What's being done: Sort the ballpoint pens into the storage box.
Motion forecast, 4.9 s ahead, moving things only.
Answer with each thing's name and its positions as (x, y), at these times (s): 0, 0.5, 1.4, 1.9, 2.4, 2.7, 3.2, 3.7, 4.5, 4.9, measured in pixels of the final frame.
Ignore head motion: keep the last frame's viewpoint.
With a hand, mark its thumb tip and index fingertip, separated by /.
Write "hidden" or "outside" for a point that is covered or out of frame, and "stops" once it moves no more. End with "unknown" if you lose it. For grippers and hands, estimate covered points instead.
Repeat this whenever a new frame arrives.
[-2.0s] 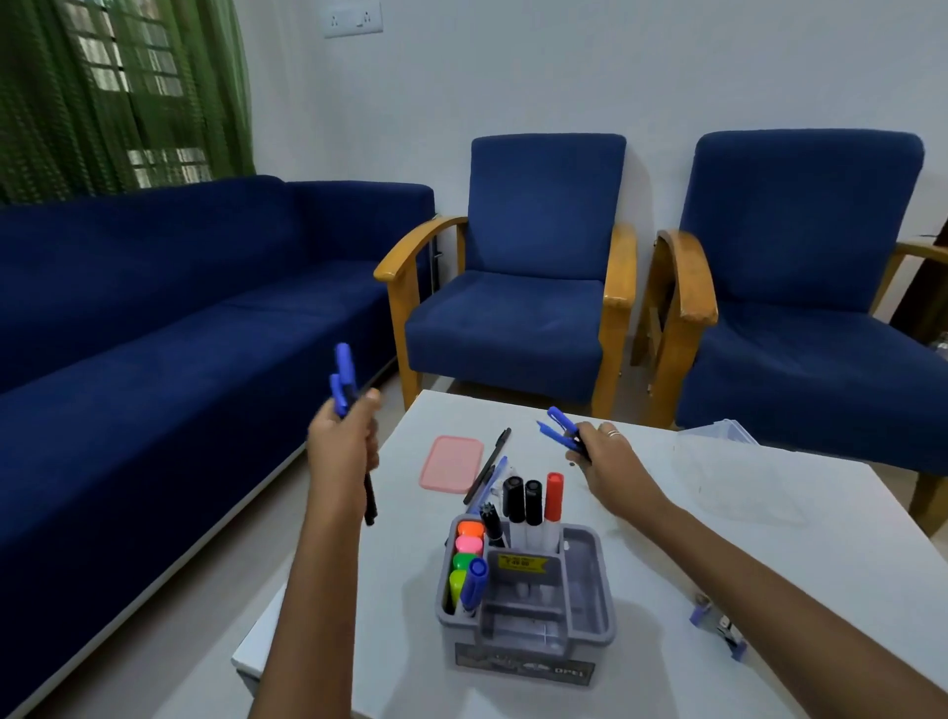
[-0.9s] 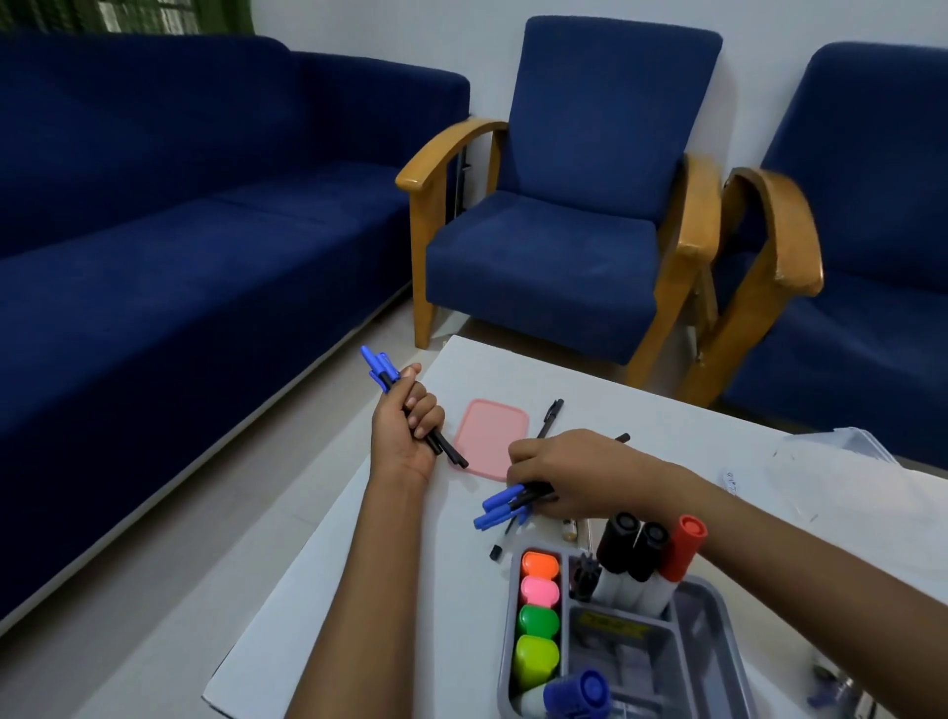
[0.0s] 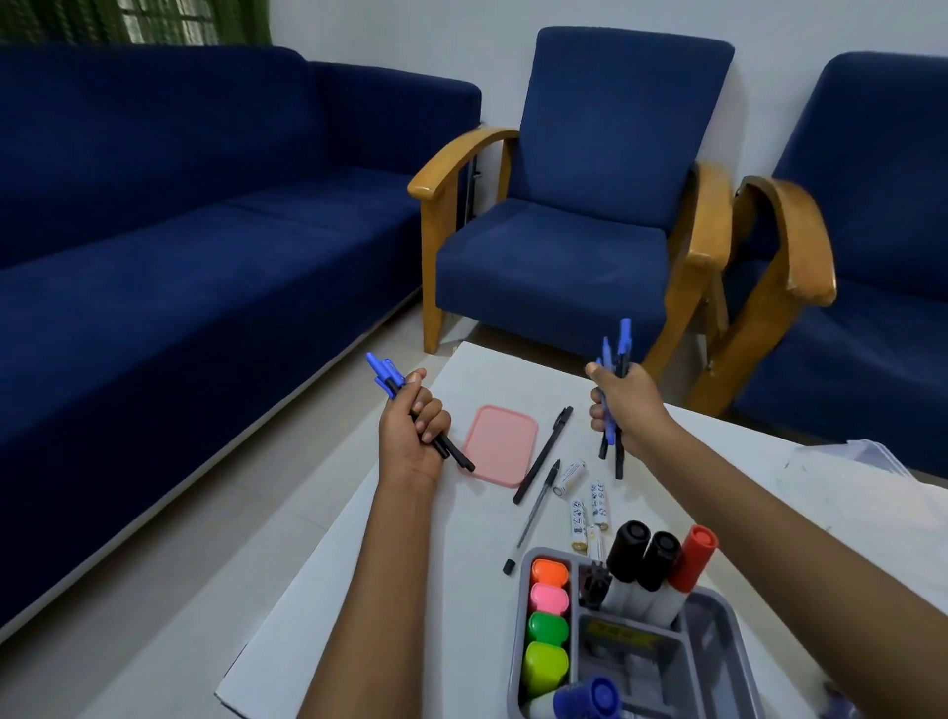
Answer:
bunch of blue-capped black pens: (418, 412) (418, 412) (419, 413) (422, 412) (441, 452) (475, 502) (521, 477) (904, 486) outside outside
bunch of blue and black ballpoint pens: (618, 393) (586, 412) (549, 450) (596, 427) (869, 492) (806, 517) (902, 546) outside outside outside
clear pen with black cap: (532, 516) (532, 516) (532, 516) (559, 488) hidden hidden hidden hidden hidden hidden
left hand: (420, 380)/(424, 378) (421, 382)/(425, 377) (424, 381)/(429, 378) (426, 380)/(431, 378) (444, 402)/(443, 433) (482, 444)/(471, 483) (529, 421)/(537, 449) (799, 479)/(817, 439) (812, 469)/(872, 450) (805, 476)/(883, 465)
right hand: (588, 369)/(592, 376) (550, 423)/(571, 426) (533, 496)/(566, 486) (558, 433)/(573, 445) (788, 460)/(804, 460) (745, 507)/(743, 500) (779, 499)/(788, 504) (843, 474)/(877, 456) outside (946, 488)/outside

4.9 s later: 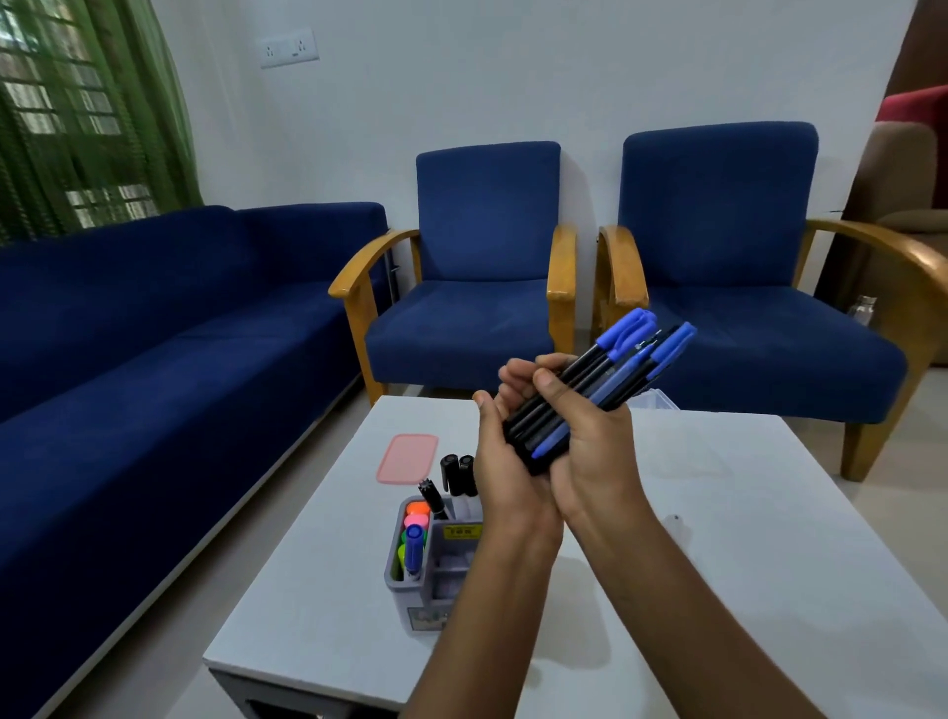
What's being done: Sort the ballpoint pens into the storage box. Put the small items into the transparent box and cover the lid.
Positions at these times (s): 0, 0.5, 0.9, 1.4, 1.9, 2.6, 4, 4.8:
bunch of blue-capped black pens: (578, 371) (559, 442) (515, 424) (496, 481) (410, 498) stops
bunch of blue and black ballpoint pens: (610, 391) (563, 456) (518, 427) (497, 481) (409, 486) stops
grey desk organizer box: (432, 566) (432, 566) (432, 566) (432, 566) (432, 566) (432, 566) (342, 564) (363, 537)
bunch of white batteries: (490, 486) (490, 486) (490, 486) (490, 486) (490, 486) (490, 486) (490, 486) (467, 514)
white battery: (581, 452) (581, 452) (581, 452) (581, 452) (581, 452) (581, 452) (562, 443) hidden
left hand: (487, 392)/(540, 381) (379, 384)/(413, 366) (365, 391)/(402, 369) (354, 399)/(382, 378) (404, 385)/(429, 379) (401, 412)/(428, 409) (282, 512)/(294, 508) (266, 528)/(284, 512)
right hand: (531, 377)/(532, 363) (523, 460)/(528, 440) (490, 451)/(487, 441) (459, 442)/(484, 420) (502, 503)/(494, 475) (510, 496)/(528, 503) (562, 443)/(572, 433) (468, 520)/(468, 507)

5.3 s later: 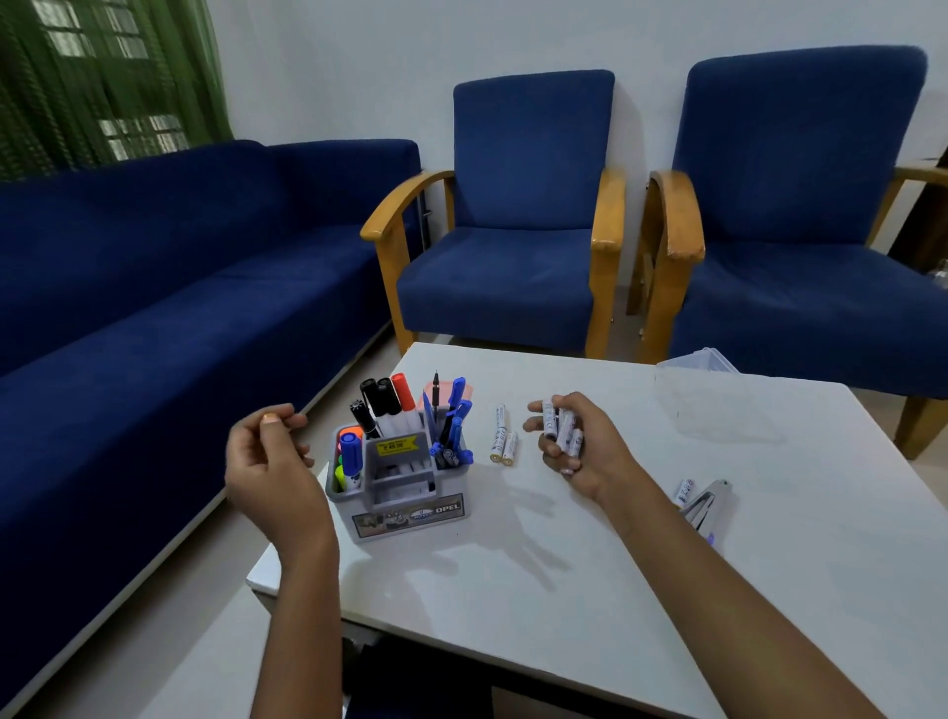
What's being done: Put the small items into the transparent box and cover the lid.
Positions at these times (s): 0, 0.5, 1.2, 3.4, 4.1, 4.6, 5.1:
bunch of white batteries: (563, 431) (589, 431) (604, 449) (639, 452) (763, 426) (676, 455) (723, 441)
white battery: (683, 492) (683, 492) (683, 492) (683, 492) (674, 452) (666, 420) hidden
left hand: (270, 424)/(290, 410) (580, 430)/(570, 404) (526, 418)/(509, 408) (636, 391)/(596, 372) (682, 476)/(659, 464) (671, 397)/(653, 404) (661, 343)/(665, 343)
right hand: (551, 402)/(536, 415) (583, 397)/(562, 403) (598, 416)/(590, 417) (614, 401)/(590, 398) (760, 393)/(744, 387) (675, 408)/(641, 409) (724, 398)/(689, 407)

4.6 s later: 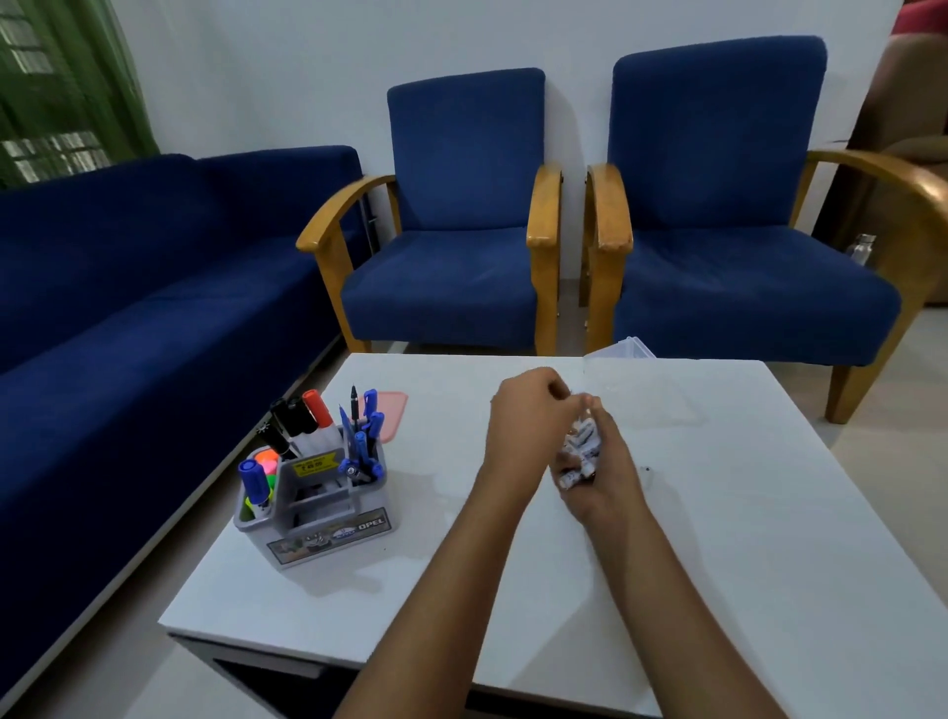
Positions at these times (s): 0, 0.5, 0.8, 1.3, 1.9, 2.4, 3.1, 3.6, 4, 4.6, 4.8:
bunch of white batteries: (579, 449) (617, 432) (684, 421) (597, 389) (520, 420) (528, 431) stops
transparent plastic box: (622, 366) (622, 366) (648, 365) (541, 437) (540, 446) (544, 425) (528, 410) (528, 420) stops
pink lid: (385, 414) (385, 414) (385, 414) (385, 414) (385, 414) (385, 414) (385, 414) (405, 409) (452, 422) (529, 352) (563, 391)
left hand: (583, 390)/(568, 398) (573, 337)/(578, 336) (667, 387)/(666, 360) (584, 465)/(542, 414) (576, 449)/(512, 398) (582, 448)/(523, 383) (521, 443)/(503, 410) (449, 412)/(421, 408) (471, 432)/(421, 414) (552, 355)/(488, 321) (496, 359)/(475, 357)
right hand: (591, 400)/(559, 404) (635, 386)/(604, 397) (701, 378)/(671, 385) (577, 351)/(579, 354) (528, 393)/(527, 387) (533, 377)/(526, 367) (541, 413)/(532, 406) (546, 383)/(541, 386) (550, 380)/(546, 382) (561, 328)/(555, 325) (588, 354)/(585, 356)

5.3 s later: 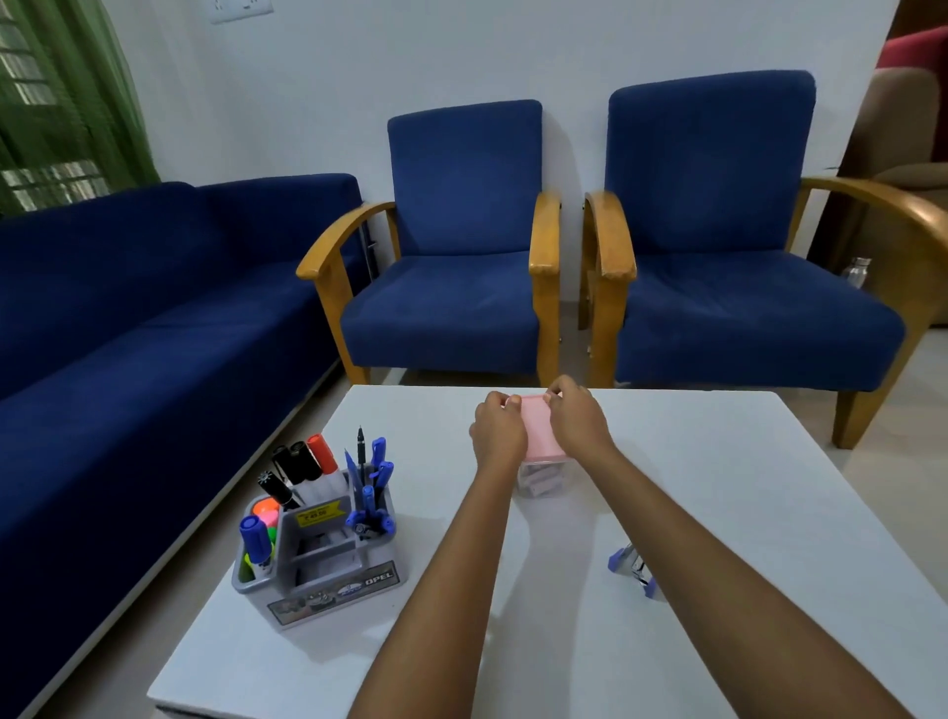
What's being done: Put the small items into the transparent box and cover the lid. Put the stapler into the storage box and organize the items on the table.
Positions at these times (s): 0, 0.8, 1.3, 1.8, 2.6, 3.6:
grey desk organizer box: (318, 556) (318, 556) (318, 556) (318, 556) (376, 487) (404, 458)
transparent plastic box: (542, 468) (542, 468) (542, 468) (542, 468) hidden (511, 460)
pink lid: (539, 427) (540, 427) (541, 427) (541, 427) (541, 427) (517, 422)
blue and silver stapler: (634, 568) (634, 568) (602, 580) (419, 530) (364, 424) (404, 440)
left hand: (509, 394)/(505, 398) (558, 402)/(553, 404) (535, 523)/(546, 533) (347, 572)/(246, 564) (385, 517)/(336, 453) (408, 481)/(368, 428)
right hand: (550, 391)/(553, 391) (585, 414)/(596, 416) (591, 599)/(598, 568) (411, 539)/(403, 493) (366, 426)/(364, 415) (528, 488)/(509, 403)

